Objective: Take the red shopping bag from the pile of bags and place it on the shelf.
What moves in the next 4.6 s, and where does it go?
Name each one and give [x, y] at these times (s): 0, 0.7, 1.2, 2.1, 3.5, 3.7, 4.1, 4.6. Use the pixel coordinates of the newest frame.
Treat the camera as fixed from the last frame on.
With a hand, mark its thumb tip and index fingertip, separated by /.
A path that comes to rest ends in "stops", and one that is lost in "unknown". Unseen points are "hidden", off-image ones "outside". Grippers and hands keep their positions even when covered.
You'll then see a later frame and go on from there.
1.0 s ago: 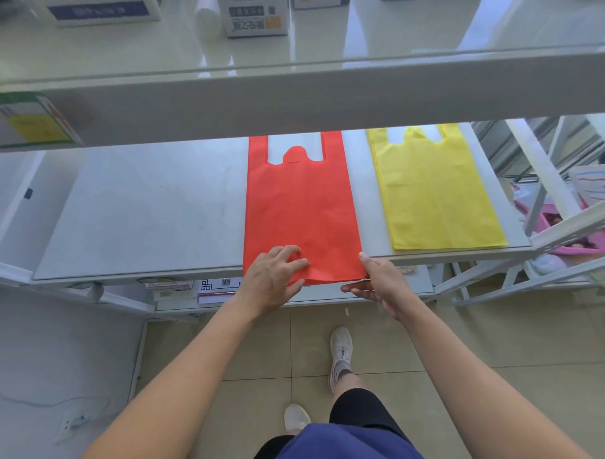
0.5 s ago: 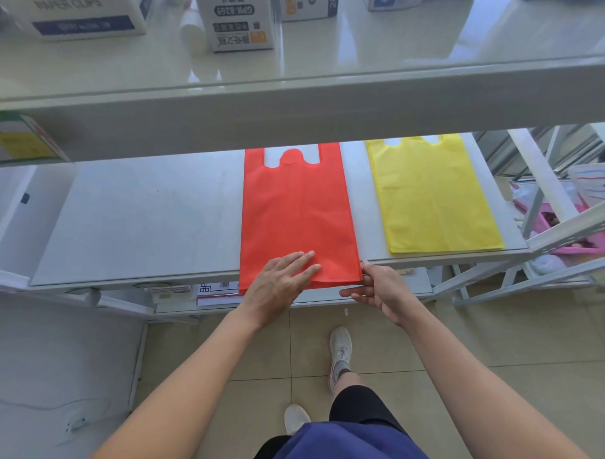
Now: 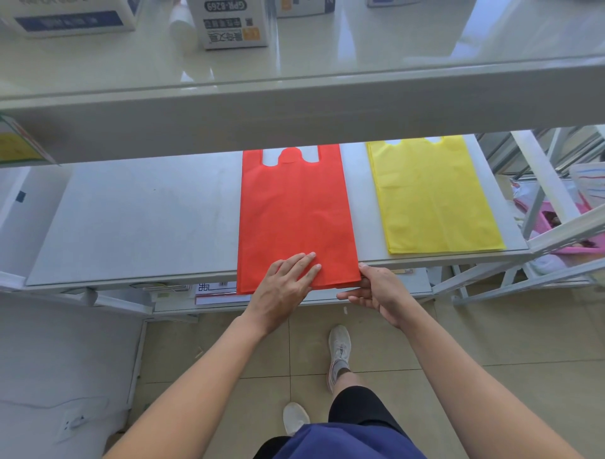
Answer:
stack of red shopping bags: [296, 219] [295, 218] [295, 220] [293, 206] [297, 211] [295, 209] [286, 204] [286, 205]
left hand: [305, 285]/[313, 264] [286, 282]/[306, 264] [231, 263]/[227, 259] [265, 187]/[267, 185] [249, 162]/[249, 166] [245, 200]/[246, 204] [234, 193]/[237, 195] [235, 194]/[235, 194]
right hand: [359, 264]/[342, 275] [348, 266]/[340, 274] [350, 261]/[344, 264] [333, 172]/[329, 172] [330, 156]/[335, 156] [343, 198]/[344, 193] [333, 195]/[331, 191] [338, 199]/[336, 184]

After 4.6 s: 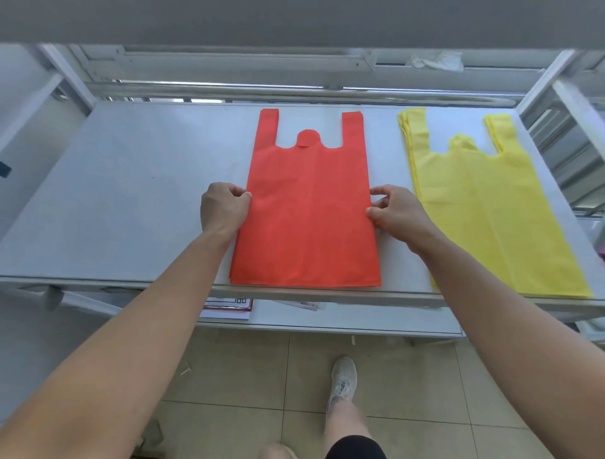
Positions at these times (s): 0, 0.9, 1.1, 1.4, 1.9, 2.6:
stack of red shopping bags: [307, 210] [314, 200] stops
left hand: [247, 191]/[246, 191] [405, 166]/[397, 156] [396, 140]/[406, 142] [407, 125]/[425, 124] [412, 133]/[410, 131] [440, 135]/[417, 120]
right hand: [372, 210]/[370, 193] [481, 163]/[473, 153] [451, 137]/[449, 140] [433, 120]/[433, 127] [451, 128]/[439, 130] [494, 142]/[501, 128]

